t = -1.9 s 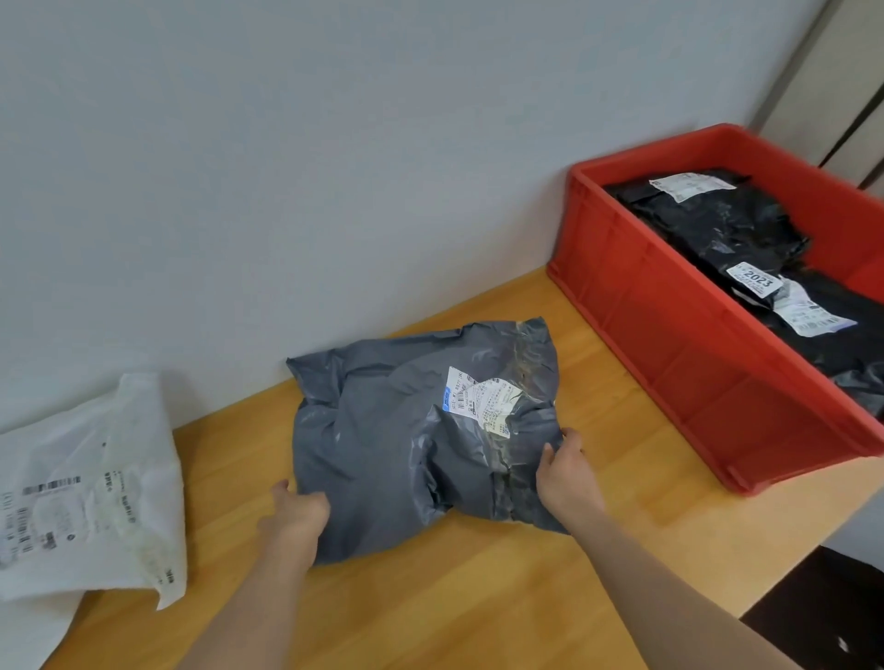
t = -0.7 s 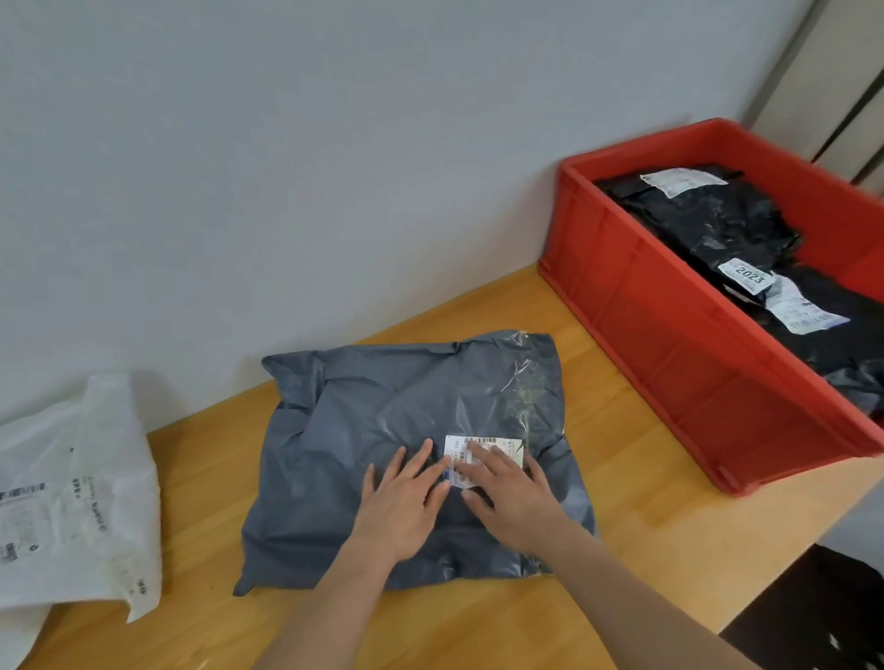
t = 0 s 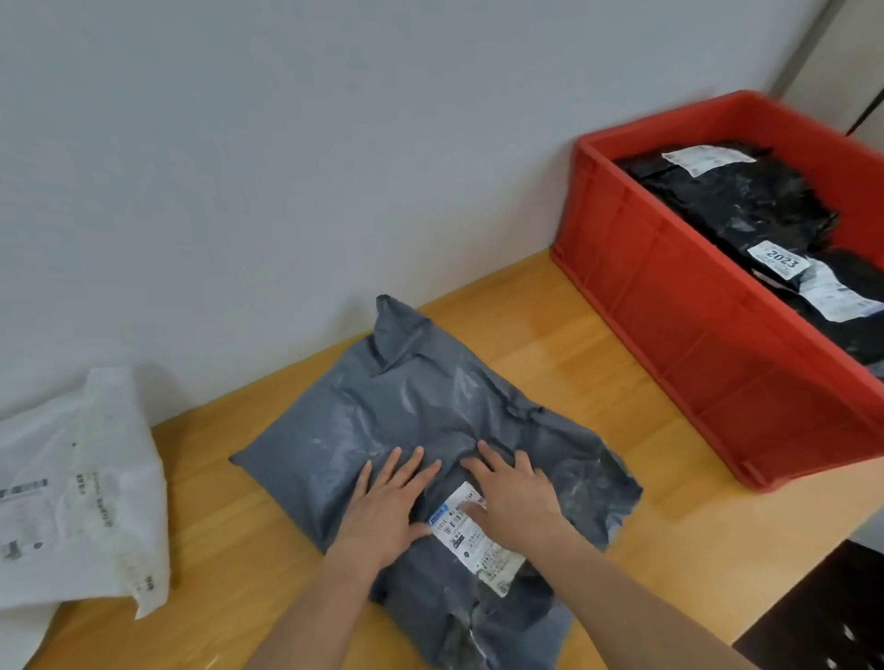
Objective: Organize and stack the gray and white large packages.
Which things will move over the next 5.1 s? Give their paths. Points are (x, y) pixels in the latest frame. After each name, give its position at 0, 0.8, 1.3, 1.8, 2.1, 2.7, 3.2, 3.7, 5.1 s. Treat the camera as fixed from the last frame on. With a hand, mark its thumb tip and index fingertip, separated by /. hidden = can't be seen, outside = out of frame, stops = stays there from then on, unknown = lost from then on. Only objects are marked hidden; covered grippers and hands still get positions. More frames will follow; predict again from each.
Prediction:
gray plastic mailer package: (442, 477) (458, 480) (471, 470) (483, 467) (473, 464) (501, 467) (497, 479) (499, 505) (489, 460)
left hand: (431, 519)/(440, 452) (380, 394)/(356, 377) (358, 366)/(359, 376) (349, 351)/(356, 356) (314, 348)/(321, 351) (432, 484)/(396, 428) (357, 505)/(359, 516) (340, 539)/(357, 587) (434, 541)/(441, 483)
right hand: (462, 499)/(468, 462) (516, 377)/(527, 359) (527, 323)/(531, 322) (549, 311)/(539, 318) (577, 307)/(571, 298) (582, 434)/(601, 406) (589, 474)/(603, 430) (625, 535)/(630, 563) (472, 515)/(450, 481)

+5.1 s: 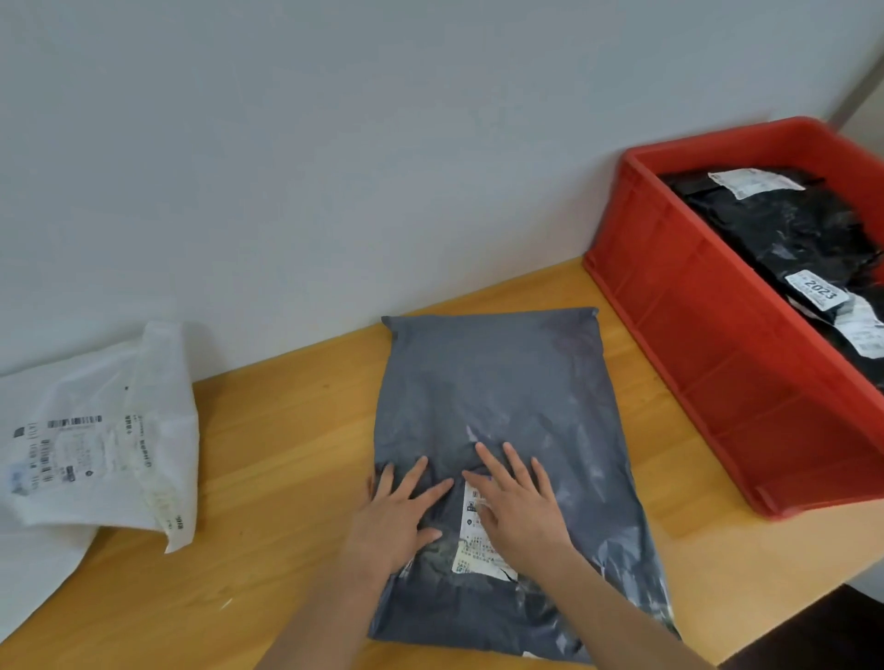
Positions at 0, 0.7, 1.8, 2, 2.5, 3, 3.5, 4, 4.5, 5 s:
gray plastic mailer package: (504, 449) (491, 494) stops
white padded envelope: (55, 470) (55, 470) (55, 470) (55, 470) (145, 474) (319, 426) (324, 450) (356, 449) (361, 429) (363, 419)
left hand: (441, 522)/(452, 468) (323, 495)/(283, 469) (172, 514)/(152, 496) (189, 518)/(177, 513) (259, 474)/(261, 474) (355, 502)/(370, 500) (311, 452)/(329, 463) (266, 477)/(291, 509) (264, 486)/(280, 497) (219, 465)/(235, 476)
right hand: (480, 502)/(462, 468) (437, 502)/(423, 475) (337, 510)/(336, 503) (341, 514)/(345, 503) (358, 477)/(366, 467) (349, 463)/(406, 437) (411, 458)/(421, 455) (485, 423)/(469, 452) (468, 447)/(465, 468) (535, 425)/(520, 429)

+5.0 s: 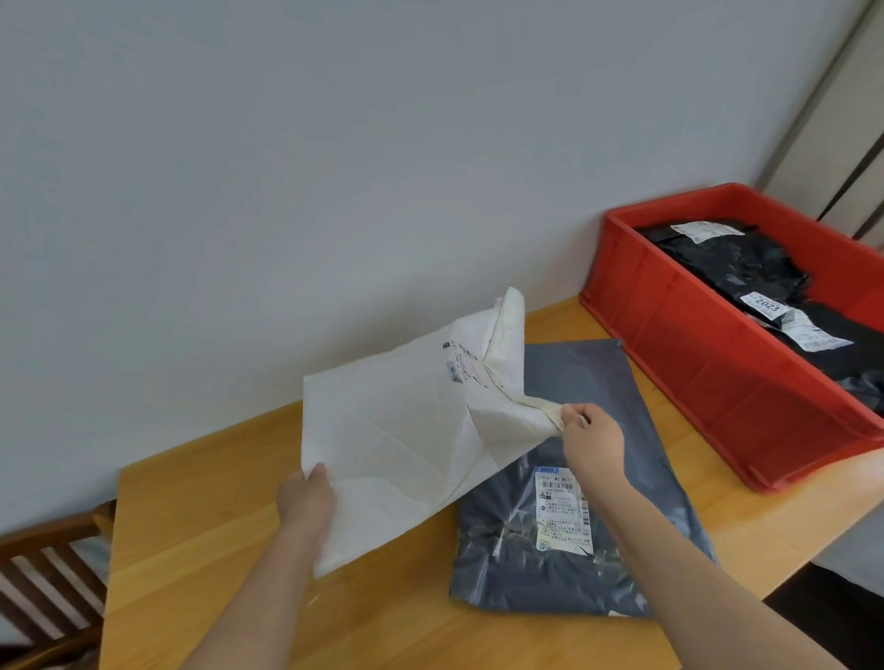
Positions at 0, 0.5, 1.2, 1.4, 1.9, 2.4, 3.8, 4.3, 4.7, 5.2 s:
white padded envelope: (414, 435) (480, 508) (506, 505) (505, 501) (515, 481) (520, 455) (515, 489) (516, 497) (522, 485) (585, 461)
left hand: (315, 466)/(323, 479) (364, 480)/(326, 462) (416, 452)/(423, 497) (414, 427)/(398, 443) (457, 372)/(477, 394) (483, 333)/(485, 341) (497, 449)/(498, 422) (445, 446)/(411, 457) (457, 426)/(444, 447) (511, 439)/(499, 454)
right hand: (573, 410)/(561, 416) (646, 411)/(665, 433) (569, 442)/(613, 431) (599, 399)/(628, 405) (582, 397)/(582, 394) (608, 345)/(593, 376) (526, 471)/(538, 445) (542, 485)/(550, 442) (560, 465)/(562, 437) (633, 434)/(636, 409)

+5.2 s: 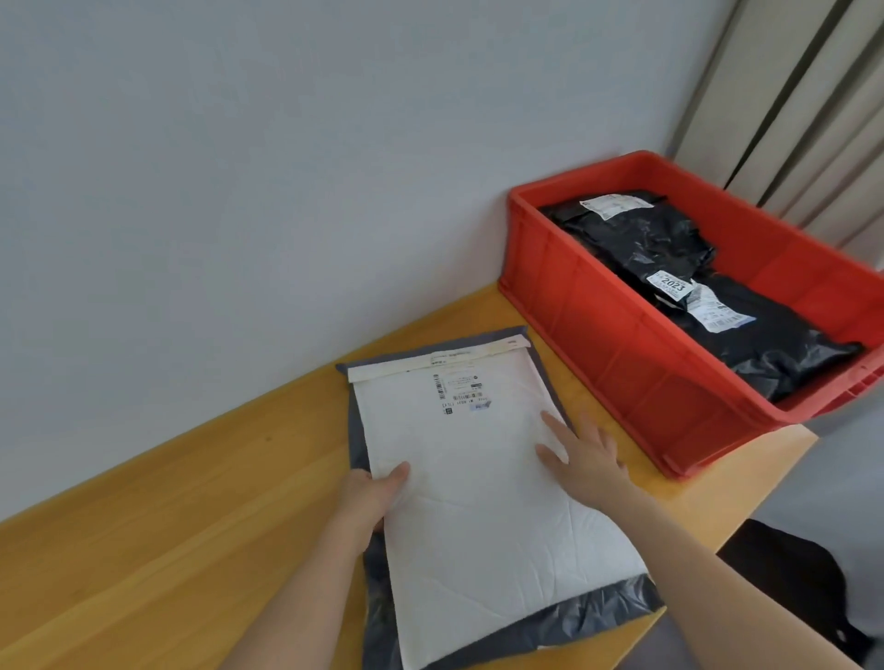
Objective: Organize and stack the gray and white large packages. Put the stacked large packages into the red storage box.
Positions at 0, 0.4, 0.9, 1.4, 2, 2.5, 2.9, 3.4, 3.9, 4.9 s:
gray plastic mailer package: (532, 631) (532, 631) (532, 631) (529, 617) (551, 548) (684, 435) (791, 355) (831, 313) (809, 350) (788, 373)
white padded envelope: (477, 490) (482, 472) (485, 477) (477, 467) (479, 366) (583, 269) (686, 232) (720, 213) (710, 251) (723, 264)
left hand: (409, 462)/(399, 480) (405, 438)/(401, 457) (406, 453)/(370, 482) (388, 447)/(384, 451) (359, 359)/(362, 342) (461, 241)/(461, 225) (575, 210)/(570, 200) (622, 220)/(619, 207) (626, 260)/(611, 254) (672, 257)/(628, 266)
right hand: (539, 444)/(544, 412) (563, 464)/(573, 435) (573, 468)/(596, 446) (586, 448)/(574, 441) (628, 339)/(636, 313) (759, 255)/(735, 248) (859, 222)/(839, 213) outside (836, 253)/(855, 233) (810, 292)/(841, 285)

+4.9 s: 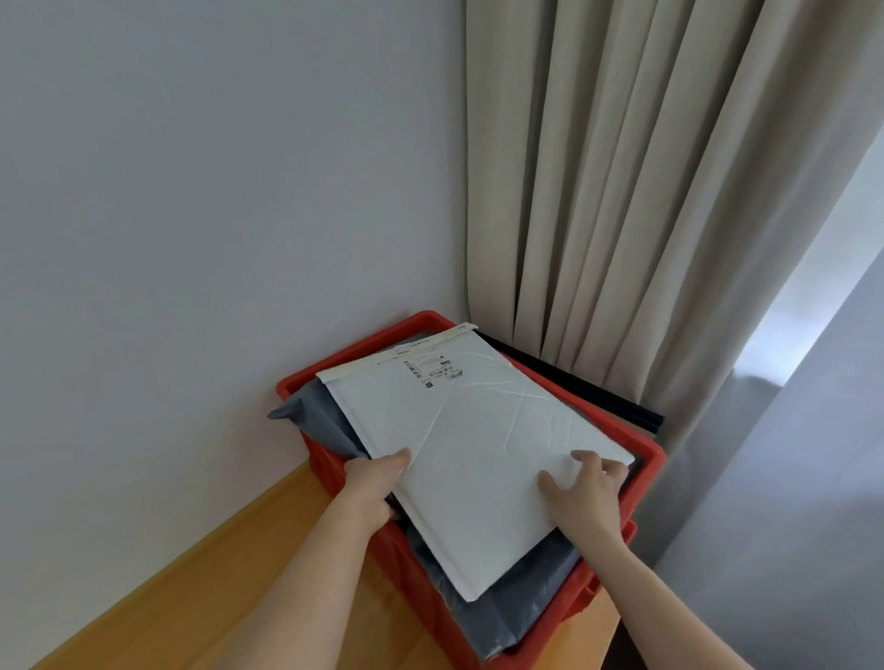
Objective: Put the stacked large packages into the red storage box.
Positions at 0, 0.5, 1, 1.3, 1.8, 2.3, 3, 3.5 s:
gray plastic mailer package: (522, 587) (511, 548) (536, 589) (540, 578) (555, 538) (543, 543) (532, 568) (519, 594)
white padded envelope: (472, 445) (462, 426) (474, 439) (470, 443) (458, 443) (449, 459) (447, 450) (452, 450)
left hand: (417, 452)/(390, 458) (400, 455)/(372, 446) (431, 465)/(367, 453) (392, 409)/(340, 386) (394, 389)/(368, 366) (404, 406)/(378, 386) (420, 413)/(379, 390) (438, 439)/(400, 407)
right hand: (542, 471)/(572, 452) (560, 435)/(605, 436) (574, 494)/(605, 450) (539, 429)/(572, 396) (523, 404)/(537, 387) (502, 416)/(524, 392) (501, 459)/(525, 422) (480, 517)/(511, 460)

